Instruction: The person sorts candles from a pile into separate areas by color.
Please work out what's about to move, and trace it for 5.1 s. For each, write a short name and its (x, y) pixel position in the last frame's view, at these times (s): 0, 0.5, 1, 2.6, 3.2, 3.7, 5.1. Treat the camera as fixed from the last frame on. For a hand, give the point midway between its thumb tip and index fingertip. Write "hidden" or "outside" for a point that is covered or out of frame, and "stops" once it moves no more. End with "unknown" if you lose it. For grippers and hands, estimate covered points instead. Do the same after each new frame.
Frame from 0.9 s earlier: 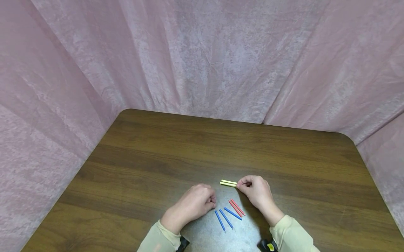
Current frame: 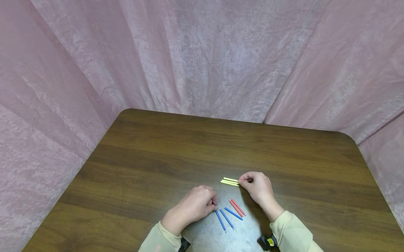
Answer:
blue candle: (221, 220) (221, 220) (221, 220) (222, 221) (222, 220) (222, 220) (220, 209)
left hand: (213, 206) (213, 207) (214, 209) (214, 214) (212, 215) (211, 216) (210, 206)

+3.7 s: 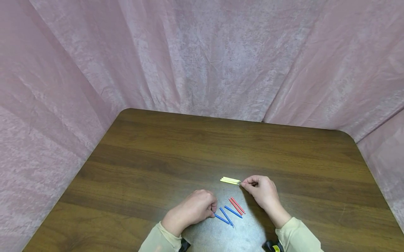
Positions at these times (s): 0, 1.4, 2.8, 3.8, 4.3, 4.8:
blue candle: (222, 218) (220, 207) (216, 199) (214, 193) (212, 190) (212, 189)
left hand: (211, 215) (210, 205) (206, 197) (204, 191) (202, 189) (202, 187)

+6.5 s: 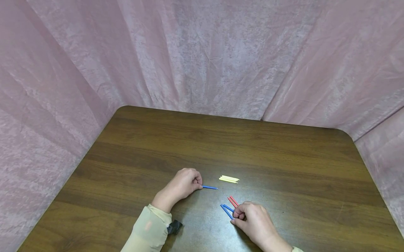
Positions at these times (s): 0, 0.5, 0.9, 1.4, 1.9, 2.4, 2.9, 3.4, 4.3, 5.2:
blue candle: (227, 212) (226, 214) (225, 214) (223, 214) (225, 211) (226, 206) (224, 202) (221, 199) (216, 197) (212, 193)
left hand: (199, 186) (199, 186) (199, 186) (199, 186) (200, 186) (200, 191) (201, 194) (200, 195) (202, 200) (207, 206)
right hand: (231, 219) (233, 219) (233, 218) (231, 218) (233, 214) (233, 210) (231, 206) (228, 201) (223, 198) (218, 193)

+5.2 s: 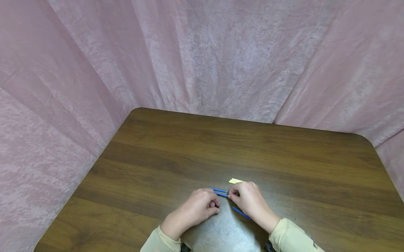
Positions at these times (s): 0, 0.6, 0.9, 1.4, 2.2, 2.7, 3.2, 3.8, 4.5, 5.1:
left hand: (217, 208) (220, 213) (222, 215) (223, 216) (223, 213) (227, 209) (230, 208) (233, 208) (232, 209) (226, 204)
right hand: (227, 196) (224, 195) (224, 194) (223, 192) (226, 193) (233, 198) (239, 203) (248, 211) (254, 213) (254, 214)

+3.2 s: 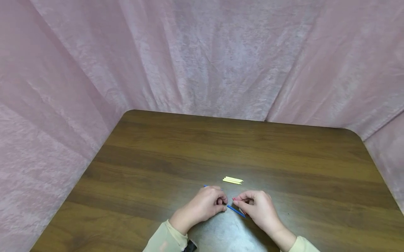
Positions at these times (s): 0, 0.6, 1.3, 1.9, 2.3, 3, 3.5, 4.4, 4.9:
blue candle: (236, 211) (236, 211) (237, 210) (231, 207) (226, 201) (218, 194) (215, 192) stops
left hand: (224, 205) (227, 205) (226, 207) (220, 202) (215, 197) (208, 191) (205, 189) stops
right hand: (232, 201) (241, 208) (247, 210) stops

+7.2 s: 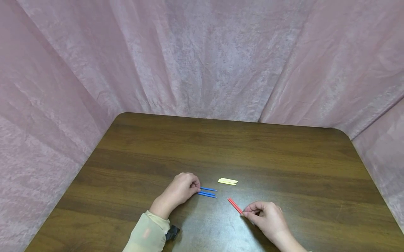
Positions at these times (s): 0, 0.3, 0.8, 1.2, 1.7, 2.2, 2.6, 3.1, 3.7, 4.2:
left hand: (197, 189) (197, 189) (199, 192) (201, 197) (207, 202) (213, 206) (215, 208) stops

